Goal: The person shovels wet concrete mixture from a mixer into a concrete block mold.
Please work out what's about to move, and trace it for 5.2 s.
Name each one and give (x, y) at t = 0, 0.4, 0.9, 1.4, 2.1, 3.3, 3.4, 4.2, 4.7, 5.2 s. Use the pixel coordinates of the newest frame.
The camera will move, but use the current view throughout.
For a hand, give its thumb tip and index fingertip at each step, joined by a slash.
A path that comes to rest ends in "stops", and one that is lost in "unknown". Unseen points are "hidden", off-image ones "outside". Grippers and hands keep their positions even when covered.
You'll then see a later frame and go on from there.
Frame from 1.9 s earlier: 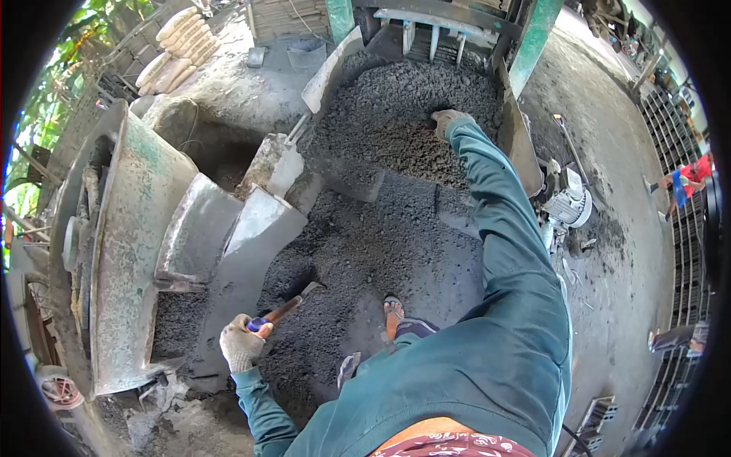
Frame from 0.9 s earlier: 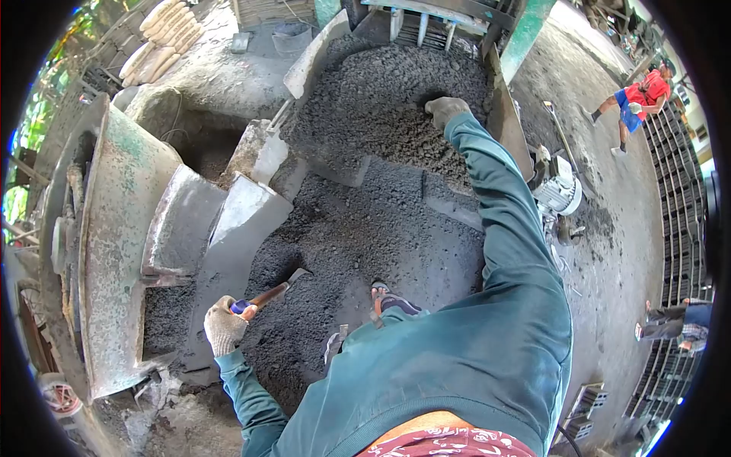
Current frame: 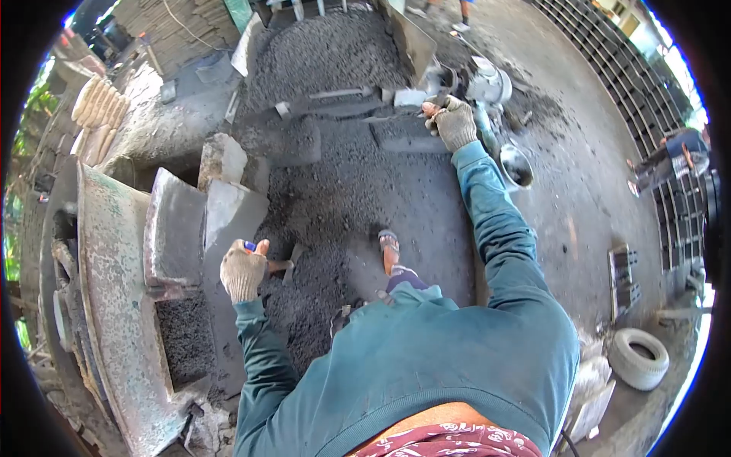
shovel with wooden shaft and blue D-grip: (272, 265) (288, 294) (326, 305) (371, 339) (377, 341) (356, 320) (360, 319) (404, 318) (342, 302) (391, 298)
thin cement-coated scrap strip: (400, 115) (441, 200) (487, 268) (524, 309) (531, 301) (492, 297) (487, 298) hidden hidden hidden
left hand: (264, 243)/(247, 253) (282, 275)/(263, 280) (329, 289)/(308, 293) (401, 353)/(386, 349) (412, 361)/(394, 357) (372, 322)/(374, 330) (376, 320)/(380, 325) (423, 295)/(424, 305) (340, 283)/(357, 285) (323, 273)/(342, 275)
right hand: (424, 104)/(426, 107) (488, 200)/(485, 204) (533, 264)/(527, 261) (557, 300)/(552, 286) (559, 294)/(557, 278) (504, 293)/(501, 290) (497, 290)/(496, 292) (615, 369)/(608, 367) (366, 306)/(373, 290) (527, 303)/(519, 275)

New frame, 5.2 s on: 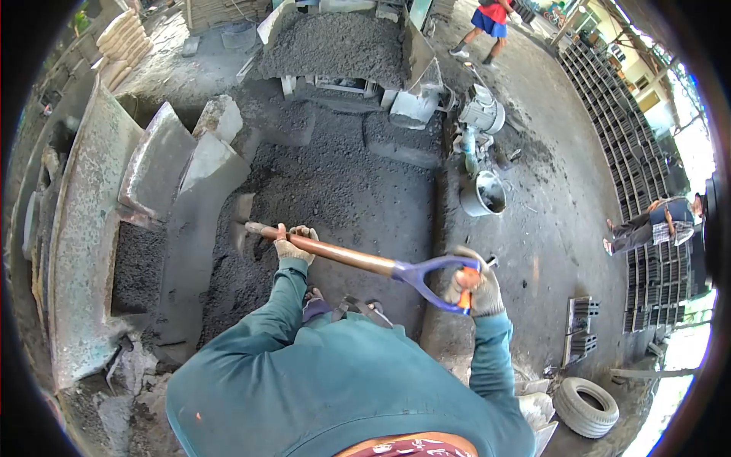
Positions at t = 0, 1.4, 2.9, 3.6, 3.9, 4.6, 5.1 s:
shovel with wooden shaft and blue D-grip: (331, 251) (361, 85) (378, 71) (440, 75) outside (394, 83) (383, 231)
left hand: (278, 224)/(294, 230) (347, 61)/(365, 73) (368, 40)/(381, 52) (395, 50)/(435, 68) (331, 30)/(371, 20) (378, 38)/(376, 50) (330, 206)/(334, 212)
right hand: (461, 276)/(458, 252) (414, 210)/(415, 212) (400, 134)/(398, 138) unknown

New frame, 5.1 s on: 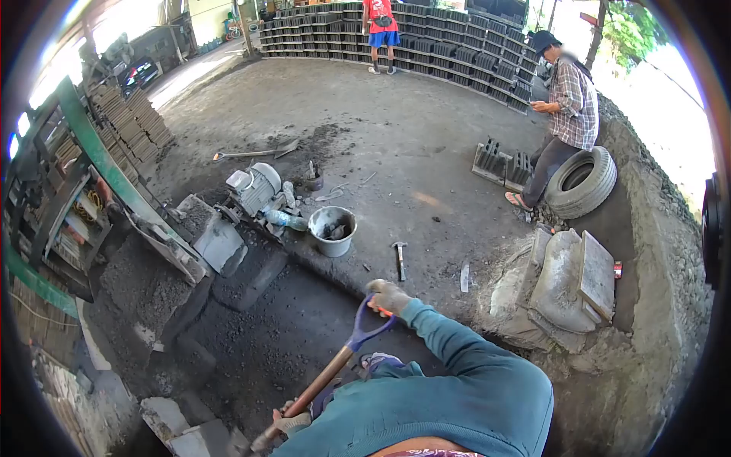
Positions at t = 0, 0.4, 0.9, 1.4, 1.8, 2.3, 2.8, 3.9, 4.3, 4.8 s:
shovel with wooden shaft and blue D-grip: (311, 392) (336, 406) outside outside outside (422, 451) (413, 438) outside outside (469, 402)
left hand: (272, 413)/(279, 414) (301, 422)/(308, 419) outside outside outside (508, 405)/(499, 397) (477, 412)/(472, 408) outside outside (537, 335)/(528, 335)
right hand: (372, 303)/(368, 291) (327, 319)/(330, 323) outside outside outside (415, 456)/(419, 451) (413, 441)/(412, 440) (159, 439)/(164, 449) outside (479, 399)/(477, 399)

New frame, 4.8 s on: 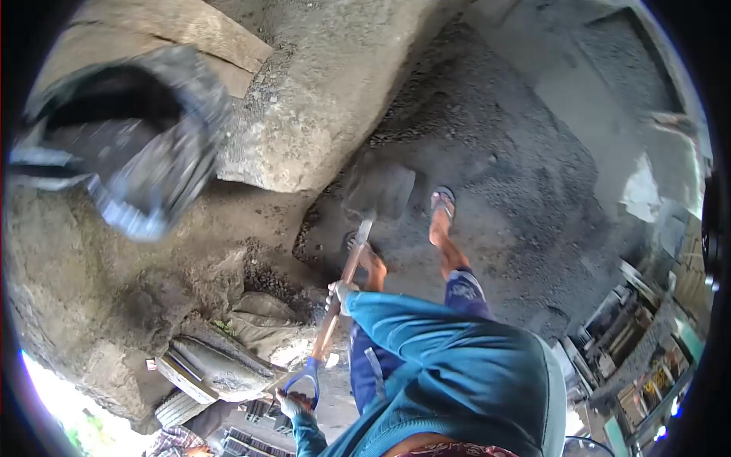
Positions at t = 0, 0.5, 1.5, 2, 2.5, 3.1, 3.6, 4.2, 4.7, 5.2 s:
shovel with wooden shaft and blue D-grip: (345, 283) (390, 202) hidden (658, 387) hidden (598, 150) (663, 214) (526, 152) (520, 147) (373, 259)
left hand: (274, 387)/(289, 395) (315, 288)/(329, 296) unknown
right hand: (329, 284)/(332, 285) (381, 190)/(383, 191) unknown

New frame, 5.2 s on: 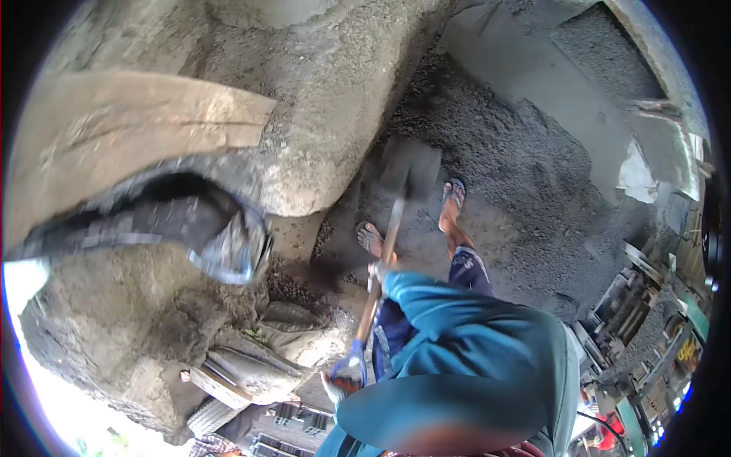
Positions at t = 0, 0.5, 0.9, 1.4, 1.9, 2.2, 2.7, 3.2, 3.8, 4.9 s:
shovel with wooden shaft and blue D-grip: (382, 265) (392, 203) (421, 239) (589, 280) (673, 374) (655, 342) (672, 269) (645, 312) (558, 318) (520, 322)
left hand: (320, 372)/(338, 374) (330, 283)/(343, 291) (311, 308)/(319, 324) (460, 253)/(454, 273) (666, 390)/(672, 381) (581, 329)/(595, 317) (437, 186)/(432, 184) (488, 184)/(483, 188) (585, 275)/(574, 282) (505, 325)/(505, 326)
right hand: (386, 249)/(388, 251) (383, 193)/(385, 193) (411, 228)/(413, 231) (594, 272)/(593, 276) (678, 357)/(675, 357) (661, 331)/(658, 328) (647, 292)/(651, 290) (617, 350)/(625, 351) (513, 386)/(522, 388) (481, 367)/(479, 368)

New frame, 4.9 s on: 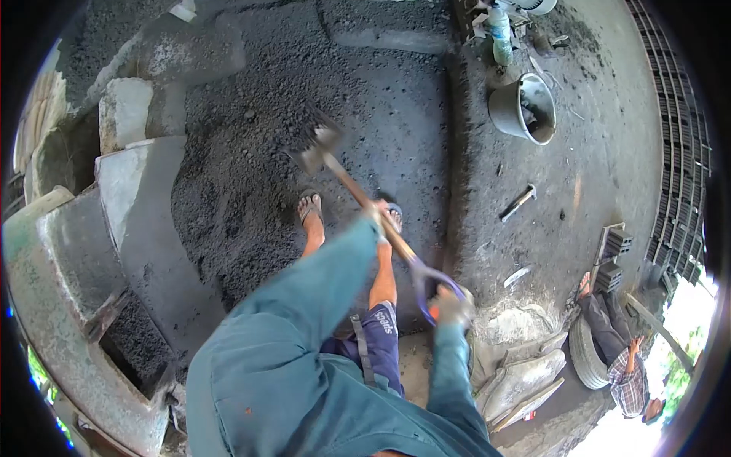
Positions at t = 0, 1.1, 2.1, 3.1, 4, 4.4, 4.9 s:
shovel with wooden shaft and blue D-grip: (368, 206) (283, 241) (267, 332) (107, 11) (384, 240) (363, 194) hidden
left hand: (390, 205)/(389, 210) (263, 261)/(271, 268) (200, 406)/(238, 407) unknown
right hand: (440, 290)/(444, 288) (459, 346)/(462, 344) (480, 359)/(468, 343) (408, 432)/(401, 420) (461, 430)/(462, 425) (467, 424)/(462, 422) outside

